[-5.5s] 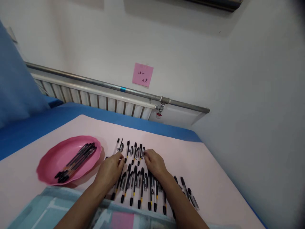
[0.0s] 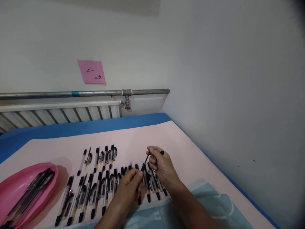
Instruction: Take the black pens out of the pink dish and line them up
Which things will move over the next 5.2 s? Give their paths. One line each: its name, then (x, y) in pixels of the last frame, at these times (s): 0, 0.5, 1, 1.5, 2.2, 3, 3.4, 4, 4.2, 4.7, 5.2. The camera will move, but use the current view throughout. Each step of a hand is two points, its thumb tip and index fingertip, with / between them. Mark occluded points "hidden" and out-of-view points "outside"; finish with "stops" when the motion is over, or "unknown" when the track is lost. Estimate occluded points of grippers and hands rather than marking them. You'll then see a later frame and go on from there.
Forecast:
black pen with clear barrel: (142, 171) (125, 163) hidden hidden (121, 147) (126, 151) (129, 152) (126, 152) (126, 151) (123, 153) (123, 153)
clear and black pen cap: (162, 153) (174, 146) (142, 139) (132, 146) (132, 147) (129, 149) (131, 148) stops
thin black ink refill: (146, 160) (157, 149) (123, 151) (125, 148) (128, 147) (124, 152) stops
left hand: (144, 169)/(144, 177) (132, 162)/(127, 170) (124, 157)/(119, 163) (128, 153)/(124, 158) (123, 148)/(122, 154) unknown
right hand: (150, 147)/(150, 149) (163, 138)/(164, 139) (133, 136)/(133, 137) (125, 150)/(124, 151) (129, 149)/(126, 150) (127, 151)/(124, 151) (128, 148)/(127, 150) stops

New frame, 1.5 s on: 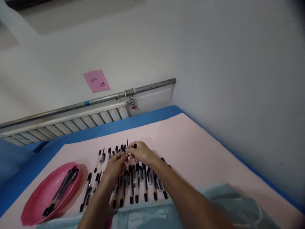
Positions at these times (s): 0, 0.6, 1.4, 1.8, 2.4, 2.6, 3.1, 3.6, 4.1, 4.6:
black pen with clear barrel: hidden (125, 147) (132, 150) (135, 151) (133, 151) (132, 150) (131, 152) stops
thin black ink refill: (127, 148) (133, 147) (131, 151) (131, 153) (131, 153) (132, 153) (132, 153) (132, 153) (132, 153) hidden
right hand: (127, 150)/(127, 151) (133, 148)/(131, 150) (133, 150)/(131, 151) (134, 147)/(134, 149) (136, 146)/(134, 148) (135, 146)/(135, 148) (135, 148)/(135, 149) (136, 147)/(135, 148) (138, 147)/(135, 146) (138, 150)/(134, 150)

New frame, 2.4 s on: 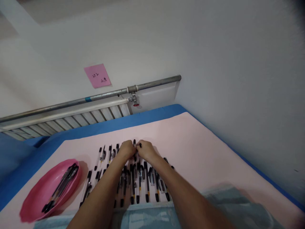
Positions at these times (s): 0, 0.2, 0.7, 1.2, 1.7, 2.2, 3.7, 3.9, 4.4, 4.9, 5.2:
black pen with clear barrel: hidden hidden hidden hidden hidden hidden hidden (79, 160) (144, 164) (148, 162) (145, 167)
clear and black pen cap: (140, 145) (139, 146) (140, 146) (140, 145) (138, 146) (136, 147) (133, 149) stops
clear and black pen cap: hidden hidden hidden hidden hidden hidden hidden (83, 148) (145, 152) (149, 149) (169, 141)
right hand: (137, 145)/(136, 147) (137, 145)/(137, 147) (137, 147)/(137, 147) (138, 146)/(137, 147) (140, 146)/(137, 145) (140, 149)/(136, 149) (124, 146)/(121, 146) (96, 164)/(93, 160) (144, 146)/(140, 149) (147, 144)/(145, 149) (160, 142)/(163, 142)

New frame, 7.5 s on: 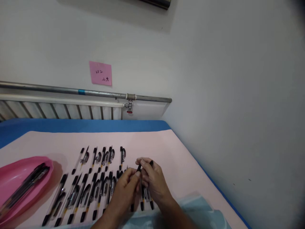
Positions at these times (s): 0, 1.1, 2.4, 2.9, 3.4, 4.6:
black pen with clear barrel: (138, 171) (137, 179) (125, 161) (127, 160) (130, 156) (125, 156)
clear and black pen cap: (151, 163) (178, 153) (146, 145) (155, 142) (141, 149) (131, 154)
thin black ink refill: hidden (160, 156) (133, 155) (134, 152) (134, 157) (127, 157)
left hand: (141, 170)/(139, 180) (141, 177)/(135, 184) (134, 148)/(132, 152) (137, 150)/(137, 153) (134, 153)/(130, 153) (103, 165)/(102, 170)
right hand: (141, 160)/(139, 161) (170, 147)/(170, 148) (142, 144)/(141, 145) (150, 140)/(148, 141) (140, 149)/(138, 151) (129, 156)/(126, 156)

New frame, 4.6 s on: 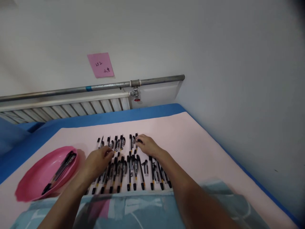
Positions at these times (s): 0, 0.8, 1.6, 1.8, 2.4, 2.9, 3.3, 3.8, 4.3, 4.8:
black pen with clear barrel: hidden hidden hidden hidden hidden hidden hidden (57, 164) (134, 154) (156, 157)
clear and black pen cap: (139, 141) (145, 138) (140, 141) stops
clear and black pen cap: hidden hidden hidden hidden hidden hidden hidden (61, 156) (139, 145) (158, 147)
left hand: (112, 151)/(112, 155) (106, 158)/(109, 159) (106, 159)/(109, 161) (106, 159)/(109, 161) (107, 159)/(109, 162) (99, 156)/(103, 157) (56, 163)/(57, 165) (55, 165)/(56, 166) (133, 159)/(137, 154) (156, 159)/(158, 148)
right hand: (137, 143)/(135, 142) (140, 139)/(141, 142) (142, 143)/(139, 139) (142, 144)/(139, 141) (141, 143)/(137, 141) (134, 138)/(132, 136) (98, 175)/(95, 169) (133, 159)/(132, 158) (143, 147)/(135, 147) (158, 144)/(156, 151)

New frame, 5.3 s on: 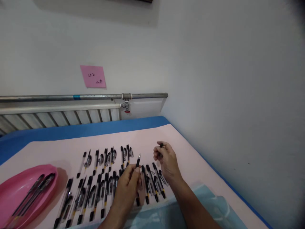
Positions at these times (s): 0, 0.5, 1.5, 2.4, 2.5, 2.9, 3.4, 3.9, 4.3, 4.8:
black pen with clear barrel: (137, 167) (138, 169) (138, 169) (137, 167) (137, 168) (138, 168) (137, 167) (139, 170) (123, 163) (137, 146)
clear and black pen cap: (161, 148) (149, 157) (150, 158) (147, 157) (147, 157) (148, 156) (148, 155) (155, 151) (161, 138) (154, 137)
thin black ink refill: hidden hidden hidden hidden hidden (142, 157) (140, 159) (143, 159) (149, 143) (145, 145)
left hand: (140, 168)/(142, 173) (140, 170)/(141, 172) (139, 166)/(140, 173) (139, 166)/(139, 171) (139, 166)/(139, 171) (140, 166)/(141, 172) (139, 166)/(139, 170) (142, 169)/(139, 177) (128, 160)/(125, 167) (146, 143)/(140, 147)
right hand: (158, 144)/(160, 142) (140, 157)/(143, 161) (139, 157)/(144, 160) (140, 157)/(139, 158) (139, 156)/(138, 158) (144, 154)/(141, 155) (141, 155)/(141, 154) (148, 149)/(148, 149) (156, 133)/(157, 134) (150, 136)/(148, 137)

